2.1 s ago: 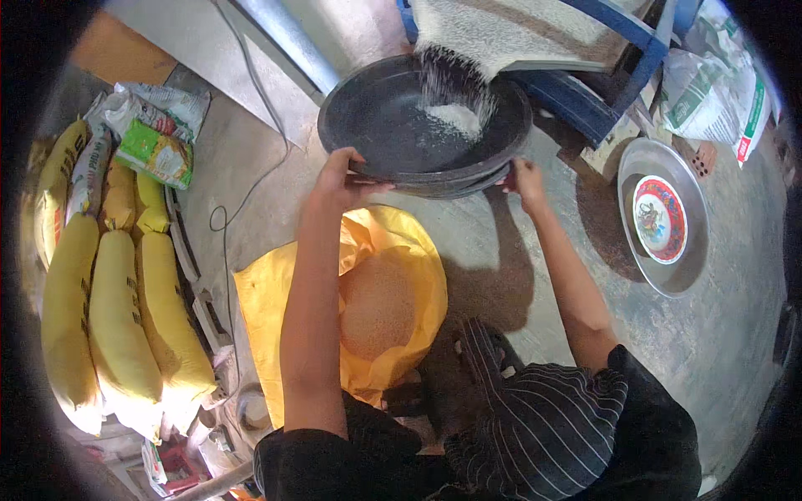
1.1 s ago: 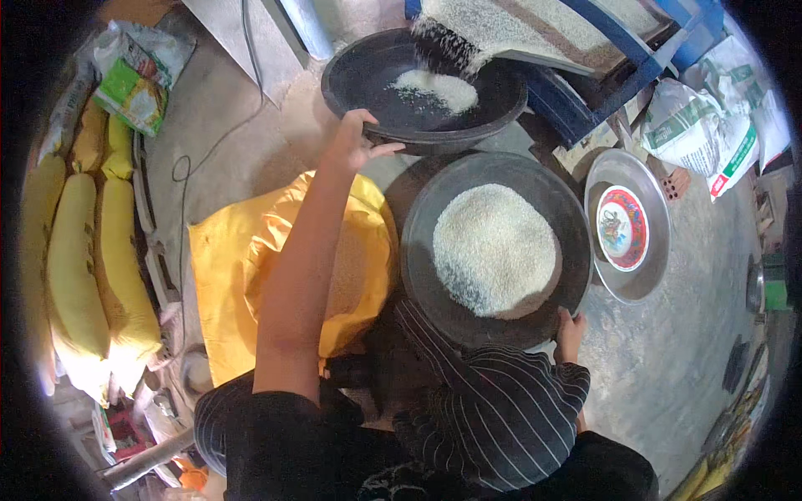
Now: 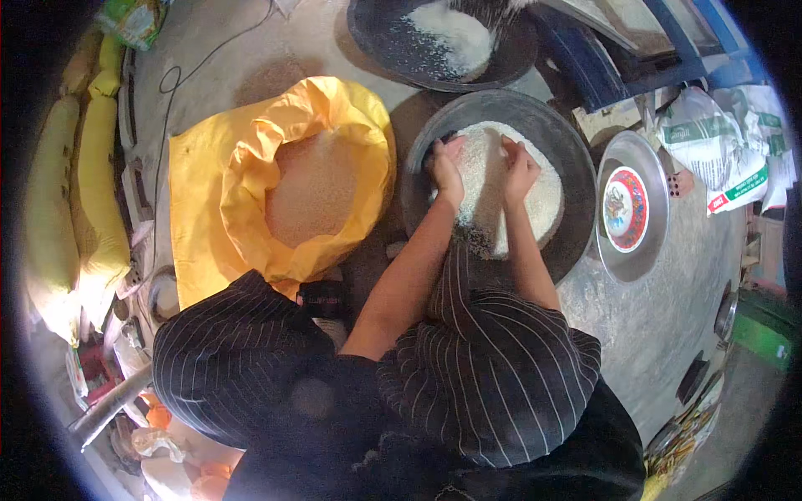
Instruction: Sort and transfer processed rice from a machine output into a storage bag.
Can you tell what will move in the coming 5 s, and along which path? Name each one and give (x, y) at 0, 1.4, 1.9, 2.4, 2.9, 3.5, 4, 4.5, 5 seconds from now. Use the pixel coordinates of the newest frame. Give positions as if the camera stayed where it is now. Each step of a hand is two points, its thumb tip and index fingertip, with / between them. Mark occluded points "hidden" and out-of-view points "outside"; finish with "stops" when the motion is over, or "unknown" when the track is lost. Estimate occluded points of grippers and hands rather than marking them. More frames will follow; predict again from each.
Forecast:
left hand: (438, 138)/(462, 135) (287, 169)/(288, 157) (463, 148)/(479, 149) (465, 128)/(494, 139) (272, 165)/(288, 146) (388, 113)/(412, 112) (464, 148)/(480, 154) (452, 119)/(483, 126) (282, 176)/(298, 167)
right hand: (519, 145)/(509, 139) (546, 139)/(532, 131) (530, 164)/(513, 149) (527, 153)/(507, 144) (345, 128)/(325, 129) (575, 177)/(560, 171) (515, 169)/(499, 156) (531, 144)/(509, 127) (320, 148)/(321, 134)

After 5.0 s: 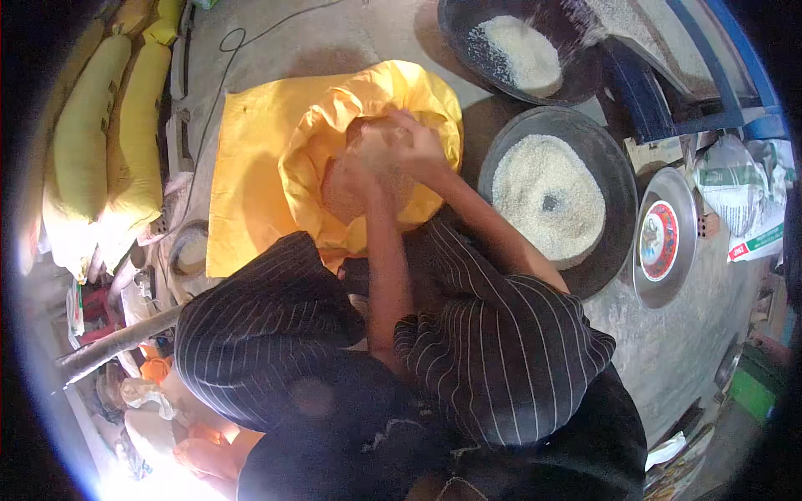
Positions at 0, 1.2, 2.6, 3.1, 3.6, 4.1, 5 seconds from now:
left hand: (347, 149)/(363, 144) (517, 132)/(536, 143) (449, 117)/(452, 105) (504, 166)/(515, 168) (509, 152)/(525, 154) (476, 118)/(510, 124) (479, 125)/(476, 109)
right hand: (397, 126)/(398, 114) (560, 159)/(544, 143) (615, 192)/(610, 188) (559, 178)/(543, 166) (559, 175)/(543, 161) (557, 136)/(524, 119) (583, 145)/(577, 139)

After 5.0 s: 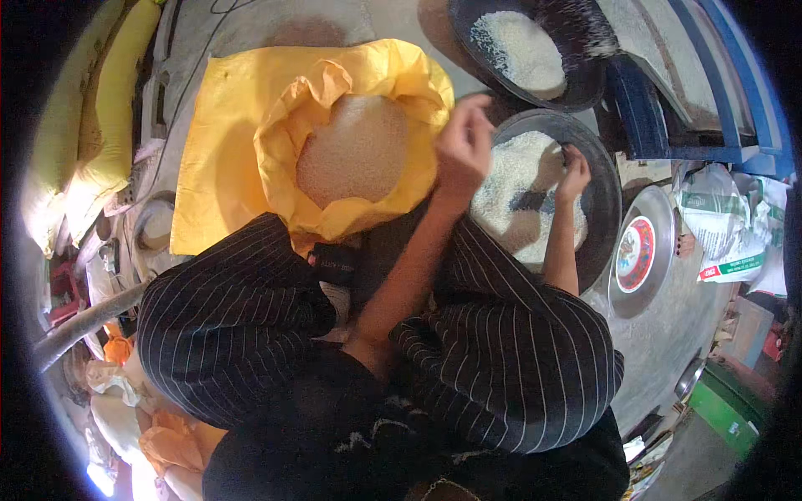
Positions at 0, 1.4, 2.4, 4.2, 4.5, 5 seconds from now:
left hand: (479, 121)/(479, 104) (396, 107)/(428, 102) (501, 148)/(508, 150) (525, 144)/(552, 159) (456, 111)/(500, 118) (300, 147)/(307, 155)
right hand: (574, 153)/(568, 146) (474, 107)/(440, 101) (520, 144)/(511, 145) (578, 187)/(566, 164) (547, 142)/(523, 118) (406, 119)/(399, 117)

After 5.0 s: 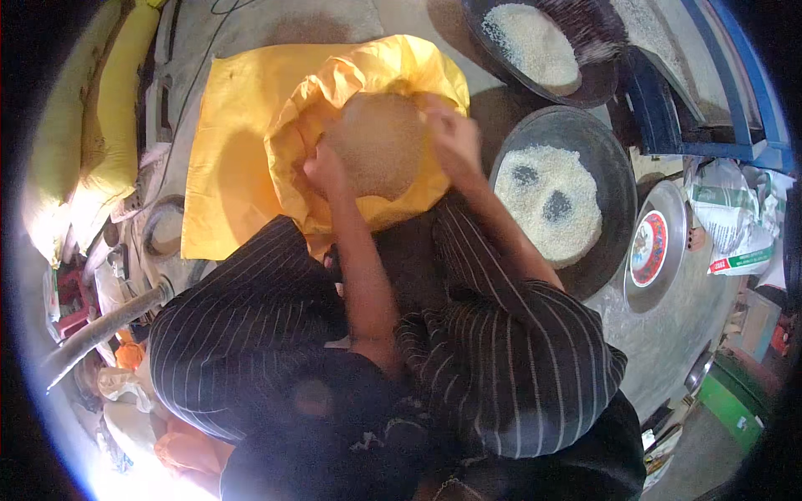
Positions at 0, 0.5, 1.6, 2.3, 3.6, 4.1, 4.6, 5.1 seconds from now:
left hand: (318, 139)/(324, 147) (508, 122)/(520, 116) (502, 183)/(501, 187) (538, 159)/(556, 174) (375, 121)/(356, 112) (542, 196)/(547, 169) (516, 190)/(501, 156) (517, 177)/(509, 146)
right hand: (432, 113)/(423, 111) (583, 180)/(599, 179) (570, 212)/(564, 204) (578, 194)/(561, 176) (599, 188)/(616, 193) (567, 215)/(582, 245) (564, 178)/(569, 165) (518, 170)/(531, 149)

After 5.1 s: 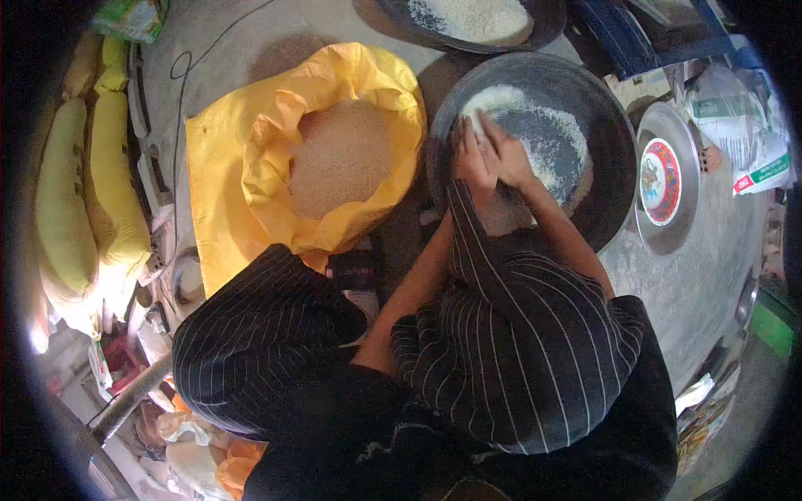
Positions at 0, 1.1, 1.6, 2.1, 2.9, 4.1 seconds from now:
black plastic basin: (530, 155) (530, 155) (530, 155) (530, 155) (532, 154) (548, 115)
left hand: (484, 145)/(465, 117) (449, 129)/(474, 131) (438, 95)/(477, 98) (275, 175)/(277, 172) (458, 127)/(441, 115) (451, 134)/(453, 111)
right hand: (486, 137)/(496, 111) (506, 142)/(484, 131) (525, 108)/(492, 101) (349, 110)/(341, 101) (499, 186)/(491, 166) (585, 156)/(579, 152)

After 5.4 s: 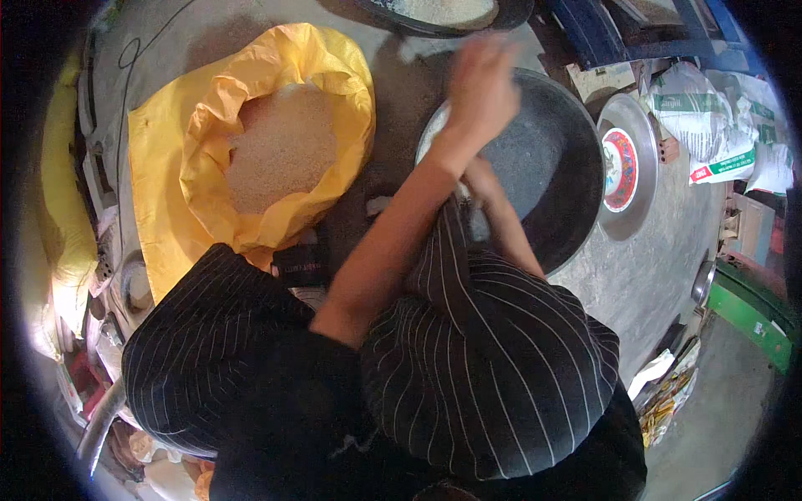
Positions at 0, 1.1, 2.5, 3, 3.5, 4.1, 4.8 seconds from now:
black plastic basin: (516, 173) (496, 150) stops
left hand: (510, 77)/(520, 46) (428, 88)/(442, 84) (226, 167)/(231, 158) (427, 94)/(453, 95) (427, 100)/(433, 94) (431, 78)/(463, 85) (218, 176)/(225, 170)
right hand: (460, 145)/(446, 145) (510, 85)/(494, 76) (297, 88)/(288, 80) (514, 80)/(502, 74) (471, 95)/(455, 91) (508, 101)/(482, 88) (300, 116)/(292, 87)

